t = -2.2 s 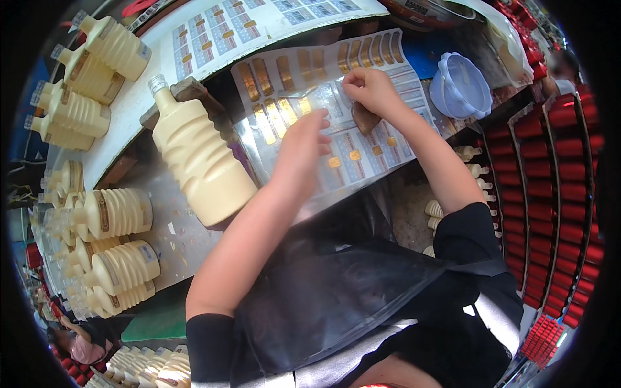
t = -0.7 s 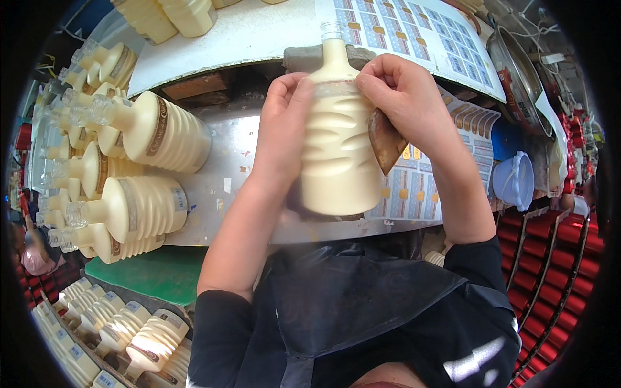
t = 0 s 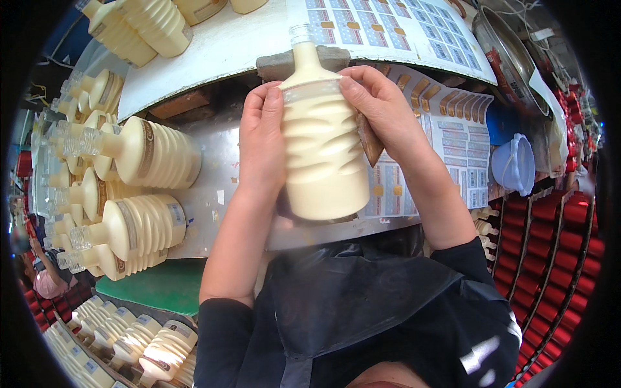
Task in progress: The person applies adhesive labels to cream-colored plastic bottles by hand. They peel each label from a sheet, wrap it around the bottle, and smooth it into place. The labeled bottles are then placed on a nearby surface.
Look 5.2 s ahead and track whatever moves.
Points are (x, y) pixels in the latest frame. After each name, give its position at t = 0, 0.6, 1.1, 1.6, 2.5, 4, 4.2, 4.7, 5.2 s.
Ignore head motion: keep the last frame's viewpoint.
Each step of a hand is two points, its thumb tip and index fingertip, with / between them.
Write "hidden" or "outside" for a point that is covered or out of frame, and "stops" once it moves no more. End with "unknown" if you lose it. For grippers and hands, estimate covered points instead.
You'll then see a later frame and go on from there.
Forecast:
cream ribbed bottle: (323, 144) (317, 144) (312, 145) (312, 144) (309, 147) (326, 141) (329, 141) (331, 140) (334, 140)
brown flat scraper: (370, 141) (366, 146) (367, 172) (366, 164) (383, 158) (373, 137) (373, 137) (376, 135) (386, 141)
silver strip label: (311, 92) (308, 94) (297, 94) (298, 95) (295, 99) (319, 91) (322, 91) (324, 91) (330, 90)
left hand: (272, 86)/(284, 86) (268, 91)/(279, 87) (282, 114)/(278, 92) (268, 105)/(271, 91) (271, 114)/(273, 96) (314, 113)/(276, 93) (316, 115)/(277, 95) (318, 114)/(278, 94) (321, 115)/(277, 91)
right hand: (342, 79)/(336, 81) (343, 84)/(335, 81) (345, 103)/(325, 90) (341, 97)/(338, 85) (367, 94)/(348, 90) (348, 78)/(342, 85) (346, 80)/(342, 86) (350, 79)/(345, 85) (369, 71)/(345, 89)

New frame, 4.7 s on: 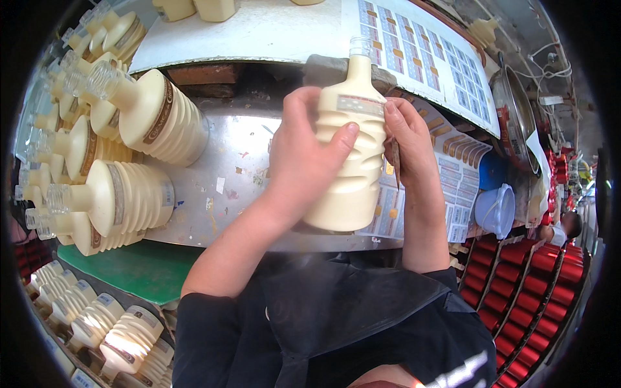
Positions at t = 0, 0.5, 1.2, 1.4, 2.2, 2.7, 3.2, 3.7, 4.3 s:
cream ribbed bottle: (349, 153) (352, 154) (346, 153) (344, 153) (343, 153) (346, 154) (346, 154) (342, 154) (344, 206)
brown flat scraper: (394, 160) (402, 168) (395, 177) (386, 170) (400, 122) (390, 116) (390, 75) (396, 92) hidden
silver strip label: (360, 106) (366, 107) (345, 106) (348, 104) (351, 106) (350, 104) (346, 105) (351, 108) hidden
left hand: (353, 127)/(315, 95) (355, 129)/(315, 92) (325, 120)/(306, 93) (329, 115)/(310, 86) (316, 86)/(319, 81) (300, 74)/(337, 81) (277, 73)/(331, 82) (320, 94)/(328, 86) (369, 145)/(332, 98)
right hand: (387, 102)/(375, 106) (406, 101)/(375, 109) (388, 121)/(365, 106) (388, 106)/(370, 103) (418, 93)/(399, 86) (398, 128)/(399, 108) (386, 92)/(386, 69) (403, 93)/(411, 74) (317, 73)/(320, 49)

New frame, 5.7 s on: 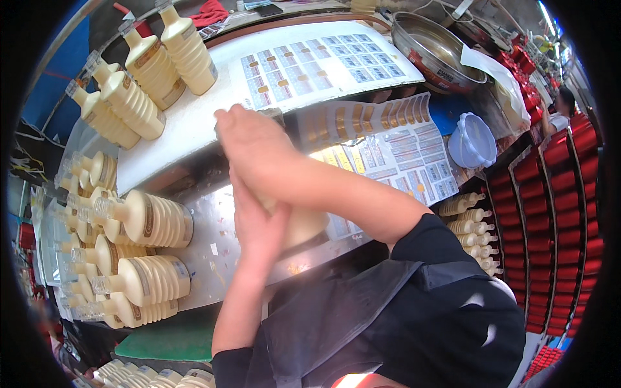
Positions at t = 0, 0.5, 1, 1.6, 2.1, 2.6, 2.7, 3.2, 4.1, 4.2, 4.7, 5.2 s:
cream ribbed bottle: (299, 221) (276, 185) stops
brown flat scraper: hidden hidden (373, 116) (359, 184) (350, 238) (342, 243) (342, 244) (340, 247) (340, 249) (340, 248) (345, 202) (336, 198)
barcode label: (361, 75) (361, 75) (357, 82) (320, 143) (298, 218) stops
left hand: (291, 191)/(236, 161) (277, 208)/(233, 179) (277, 216)/(234, 188) (287, 233)/(246, 201) (284, 218)/(247, 199) (292, 227)/(249, 205) (290, 226)/(250, 203) (289, 224)/(251, 201) (295, 225)/(250, 204) (295, 224)/(250, 204) (296, 223)/(251, 202) (261, 221)/(256, 202)
right hand: (233, 137)/(226, 120) (368, 85)/(364, 81) (369, 95)/(363, 78) (333, 150)/(329, 144) (328, 220)/(324, 220) (304, 214)/(313, 178) (304, 213)/(312, 176) (301, 216)/(310, 178) (300, 215)/(309, 179) (300, 216)/(309, 179) (330, 154)/(312, 166) (302, 262)/(291, 260)

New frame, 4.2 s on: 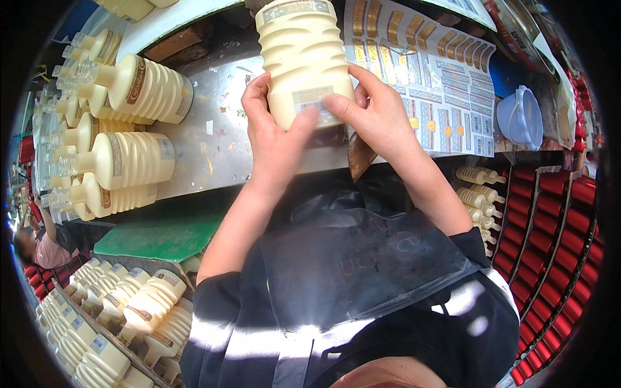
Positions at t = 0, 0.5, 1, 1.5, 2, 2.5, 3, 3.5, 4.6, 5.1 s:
cream ribbed bottle: (305, 60) (306, 59) (307, 59) (306, 57) (308, 55) (306, 60) (285, 68) (270, 75) outside outside
cream ribbed bottle: hidden hidden hidden hidden hidden hidden hidden hidden (453, 240) (448, 216)
brown flat scraper: (360, 156) (382, 103) (374, 92) (365, 80) (367, 84) (369, 88) (372, 88) (374, 88) hidden hidden
silver strip label: (296, 10) (296, 9) (297, 8) (296, 9) (297, 9) (298, 10) (260, 28) hidden hidden hidden
barcode label: (314, 104) (316, 103) (317, 103) (319, 103) (320, 102) (318, 104) (315, 115) (326, 126) hidden hidden
left hand: (316, 108)/(265, 77) (317, 107)/(266, 75) (273, 97)/(273, 75) (297, 91)/(268, 69) (260, 84)/(271, 73) (255, 15)/(268, 9) (242, 2)/(253, 5) (192, 12)/(209, 7) unknown
right hand: (324, 101)/(344, 67) (381, 40)/(353, 51) (313, 153)/(300, 146) (359, 88)/(363, 67) (298, 160)/(281, 147) (366, 95)/(365, 82) (312, 168)/(301, 156) (381, 84)/(384, 63) (460, 233)/(469, 246) (455, 221)/(457, 225)

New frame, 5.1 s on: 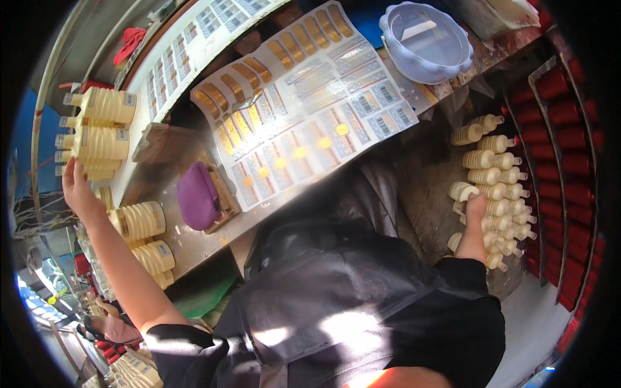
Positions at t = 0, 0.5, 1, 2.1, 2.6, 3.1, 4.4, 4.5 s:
cream ribbed bottle: (464, 192) (449, 191) (179, 206) (165, 177) stops
brown flat scraper: hidden (481, 227) (224, 151) hidden hidden (298, 111) (179, 209) (181, 213)
gold strip label: hidden hidden hidden (273, 108) (273, 108) (257, 70) (162, 192) (163, 192)
left hand: (76, 162)/(73, 156) (203, 148)/(203, 127) (192, 210)/(187, 161) (176, 202)/(144, 191) (237, 211)/(231, 199) (254, 205)/(251, 188) (168, 198)/(158, 192) (166, 199)/(161, 194)
right hand: (474, 193)/(479, 196) (478, 192)/(490, 186) (164, 130)/(173, 96) (314, 172)/(309, 165) (302, 161)/(293, 149) (268, 92)/(266, 88) (151, 197)/(148, 179) (154, 201)/(149, 180)

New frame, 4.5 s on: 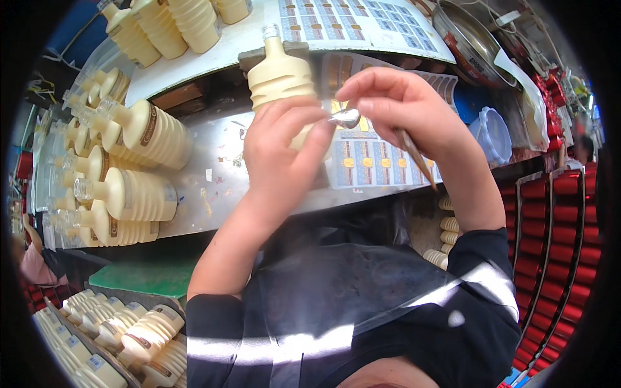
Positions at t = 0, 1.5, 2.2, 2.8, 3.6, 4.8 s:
cream ribbed bottle: (283, 92) (288, 119) (291, 121) (291, 121) (291, 121) (286, 118)
brown flat scraper: (416, 157) (329, 117) (327, 121) (329, 121) (331, 120) (329, 114)
gold strip label: (345, 118) (279, 77) stops
left hand: (329, 127)/(327, 117) (250, 60)/(253, 66) (275, 64)/(266, 70) (272, 67)/(267, 71) (273, 67)/(266, 70) (248, 62)/(268, 68)
right hand: (354, 120)/(338, 93) (305, 65)/(300, 67) (293, 68)/(294, 65) (297, 68)/(292, 64) (302, 66)/(293, 64) (303, 64)/(297, 65)

